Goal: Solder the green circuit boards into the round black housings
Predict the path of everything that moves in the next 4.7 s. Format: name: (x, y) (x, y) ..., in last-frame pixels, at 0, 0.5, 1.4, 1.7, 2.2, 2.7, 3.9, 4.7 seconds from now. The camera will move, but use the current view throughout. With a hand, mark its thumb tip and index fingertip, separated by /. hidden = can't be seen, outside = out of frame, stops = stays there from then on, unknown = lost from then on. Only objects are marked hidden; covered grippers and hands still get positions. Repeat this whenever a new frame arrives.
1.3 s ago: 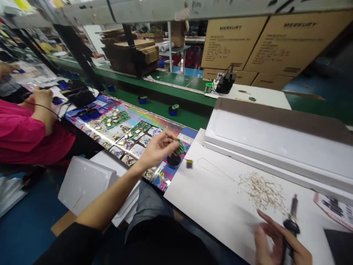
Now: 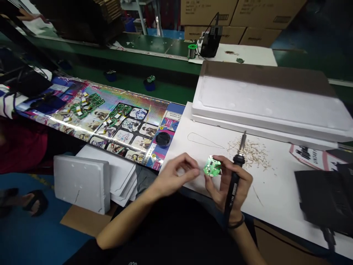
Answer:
black soldering iron: (236, 175) (248, 173) (211, 167) (221, 168) (221, 165) (222, 166) (261, 177) (245, 178)
green circuit board: (212, 167) (225, 168) (201, 163) stops
round black housing: (163, 138) (179, 146) (199, 160) stops
left hand: (197, 166)/(192, 165) (181, 155)/(183, 140) (198, 160)/(194, 158) (199, 162)/(196, 161) (201, 166)/(200, 164) (199, 164)/(198, 164) (196, 162)/(196, 164) (195, 162)/(196, 165)
right hand: (205, 178)/(227, 167) (217, 178)/(239, 168) (199, 171)/(200, 164) (203, 171)/(207, 163) (204, 165)/(210, 160) (203, 164)/(210, 162) (242, 168)/(240, 164) (227, 173)/(225, 170)

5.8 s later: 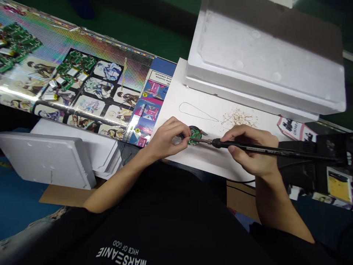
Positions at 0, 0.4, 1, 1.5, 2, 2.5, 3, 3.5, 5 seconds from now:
black soldering iron: (245, 147) (262, 146) (212, 143) (217, 141) (250, 155) (237, 175) (238, 179) (238, 176) hidden
green circuit board: (195, 136) (194, 136) (194, 136) (197, 135) (199, 134) (199, 133) (199, 133) (199, 133) (179, 81)
round black housing: (194, 135) (193, 134) (194, 133) (196, 133) (199, 134) (198, 134) (197, 133) (197, 133) (177, 87)
left hand: (187, 137)/(188, 140) (187, 137)/(187, 140) (189, 137)/(189, 140) (192, 139)/(194, 139) (193, 138)/(194, 138) (194, 139)/(195, 138) (194, 138)/(195, 138) (194, 137)/(194, 139) (178, 106)/(171, 93)
right hand: (228, 146)/(223, 143) (259, 141)/(256, 134) (193, 145)/(197, 136) (198, 142)/(201, 132) (244, 155)/(248, 139) (226, 167)/(226, 160) stops

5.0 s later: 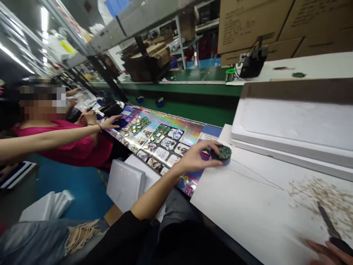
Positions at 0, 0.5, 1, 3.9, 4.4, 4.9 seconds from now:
green circuit board: (224, 152) (211, 106) (194, 109) stops
round black housing: (222, 156) (209, 112) (193, 112) stops
left hand: (224, 165)/(217, 154) (214, 114)/(210, 110) (207, 132)/(207, 131) (152, 134)/(152, 133) (166, 129)/(162, 126) (187, 124)/(182, 130)

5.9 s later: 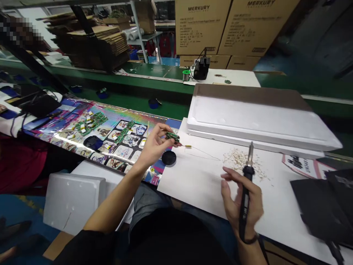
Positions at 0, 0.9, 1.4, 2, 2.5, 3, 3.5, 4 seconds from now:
black soldering iron: (246, 190) (227, 179) (246, 186) (226, 185) (212, 183) (219, 175) (218, 176) (243, 191)
green circuit board: (173, 137) (204, 170) (220, 177) (208, 180) (198, 179) stops
round black housing: (169, 158) (169, 158) (175, 163) (200, 176) stops
left hand: (177, 139)/(170, 132) (194, 169)/(187, 162) (183, 172)/(178, 149) (197, 178)/(199, 178) (197, 174)/(195, 172) (195, 173)/(195, 173) (194, 173)/(195, 174) (193, 177)/(194, 179)
right hand: (221, 182)/(232, 174) (202, 181)/(216, 170) (215, 188)/(234, 177) (207, 189)/(213, 178) (200, 188)/(200, 178) (201, 176)/(206, 168) (198, 176)/(207, 169) (240, 187)/(237, 170)

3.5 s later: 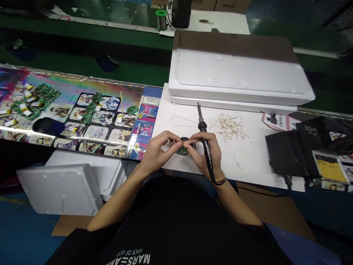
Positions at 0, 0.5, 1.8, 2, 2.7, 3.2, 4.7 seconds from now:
black soldering iron: (205, 141) (229, 152) (222, 156) (222, 156) (224, 149) (204, 148) (223, 171)
right hand: (184, 145)/(194, 137) (227, 148)/(225, 132) (209, 154)/(208, 151) (209, 155)/(208, 152) (218, 148)/(215, 135) (187, 152)/(190, 141) (211, 165)/(209, 162)

